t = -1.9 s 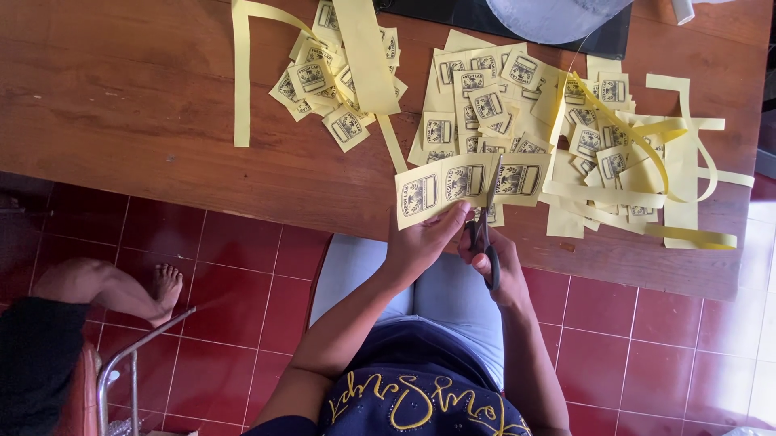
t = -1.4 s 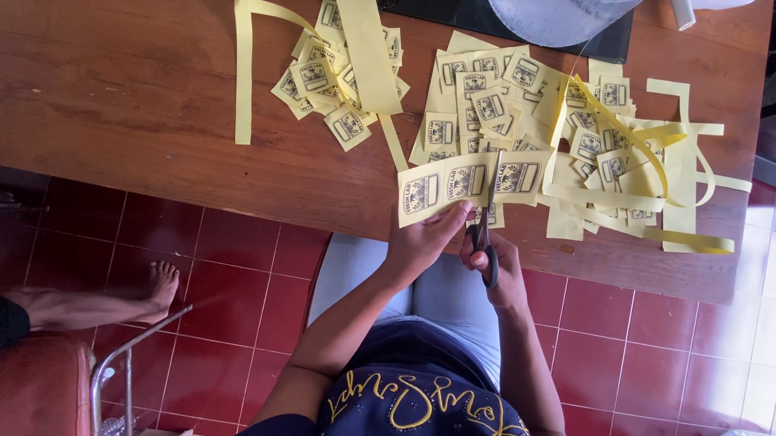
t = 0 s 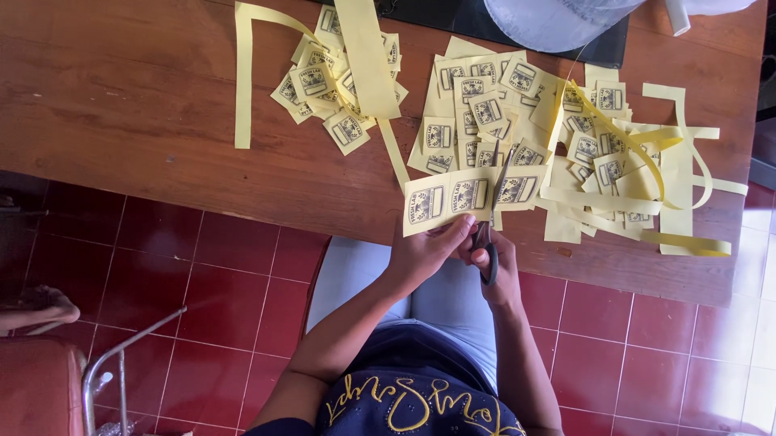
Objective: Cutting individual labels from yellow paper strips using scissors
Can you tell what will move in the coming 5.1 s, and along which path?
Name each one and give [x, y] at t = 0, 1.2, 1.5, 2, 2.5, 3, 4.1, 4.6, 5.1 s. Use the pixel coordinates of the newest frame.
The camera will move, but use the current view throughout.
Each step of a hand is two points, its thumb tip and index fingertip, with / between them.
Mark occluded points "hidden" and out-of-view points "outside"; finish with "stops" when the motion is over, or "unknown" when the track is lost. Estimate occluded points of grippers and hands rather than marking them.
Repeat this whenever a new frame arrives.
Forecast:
black-handled scissors: [490, 218] [494, 216] [492, 209] [497, 193] [524, 173] [554, 185] [495, 255] [491, 250] [493, 244]
yellow paper label strip: [472, 196] [475, 200] [472, 196] [481, 176] [479, 165] [496, 191] [491, 171] [502, 185] [507, 191]
left hand: [464, 214]/[462, 222] [465, 215]/[469, 218] [468, 215]/[465, 204] [480, 192]/[479, 198] [496, 178]/[492, 173] [486, 177]/[472, 124] [465, 189]/[480, 161] [476, 200]/[496, 173] [481, 208]/[499, 179]
right hand: [473, 250]/[464, 254] [481, 243]/[474, 247] [473, 236]/[466, 243] [486, 208]/[475, 220] [484, 181]/[494, 189] [500, 204]/[513, 194] [483, 288]/[473, 285] [482, 284]/[468, 275] [483, 280]/[468, 272]

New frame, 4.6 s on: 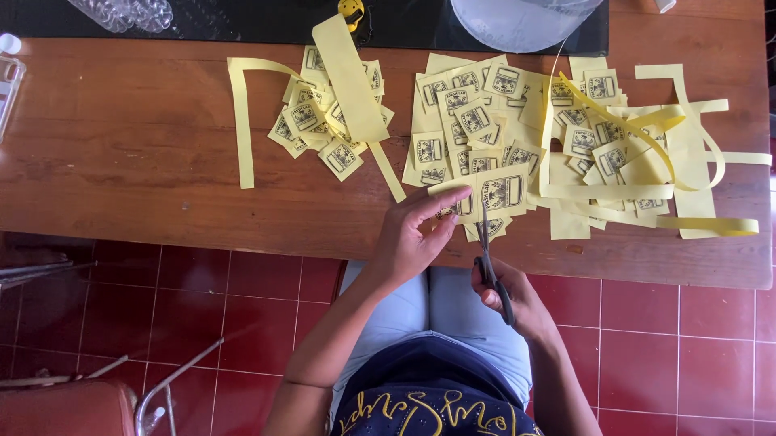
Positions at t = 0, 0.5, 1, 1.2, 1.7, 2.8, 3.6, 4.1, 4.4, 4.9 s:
black-handled scissors: [487, 259] [486, 253] [488, 252] [488, 251] [489, 251] [488, 243] [489, 244] [489, 241] [489, 238] [487, 231]
yellow paper label strip: [478, 197] [482, 204] [482, 201] [481, 201] [479, 199] [475, 200] [476, 213] [478, 211] [476, 213] [468, 213]
left hand: [456, 215]/[470, 188] [460, 222]/[472, 193] [461, 223]/[473, 194] [460, 222]/[472, 193] [459, 223]/[467, 196] [459, 229]/[470, 214] [461, 235]/[475, 222] stops
right hand: [479, 295]/[470, 286] [478, 291]/[468, 283] [481, 290]/[469, 281] [480, 291]/[471, 283] [476, 283]/[477, 288] [474, 278]/[477, 279] [476, 282]/[475, 280] [474, 275]/[474, 280] [475, 274]/[474, 279] [473, 265]/[467, 266]

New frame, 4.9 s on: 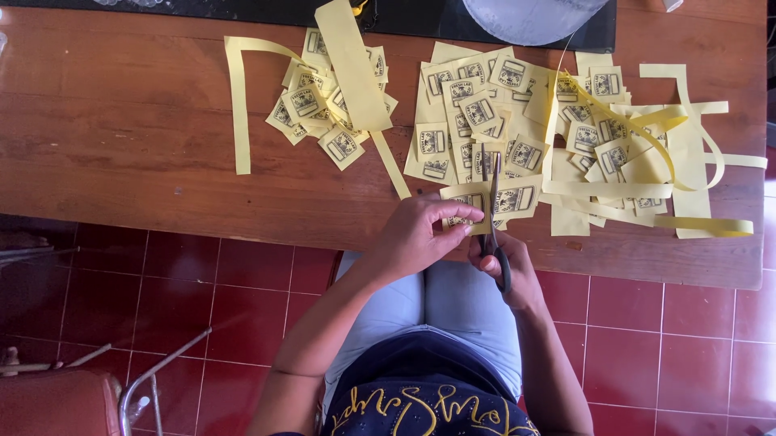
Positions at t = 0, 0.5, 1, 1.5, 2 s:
black-handled scissors: [492, 225] [489, 197] [500, 206] [503, 203] [485, 207]
yellow paper label strip: [475, 206] [468, 176] [452, 181] [507, 132] [516, 137]
left hand: [467, 229]/[482, 216] [464, 193]/[479, 185] [452, 191]/[454, 146] [494, 143]/[510, 103] [444, 121]/[449, 99]
right hand: [478, 259]/[469, 259] [472, 217]/[478, 240] [497, 238]/[508, 219] [493, 225]/[511, 207] [491, 215]/[504, 200]

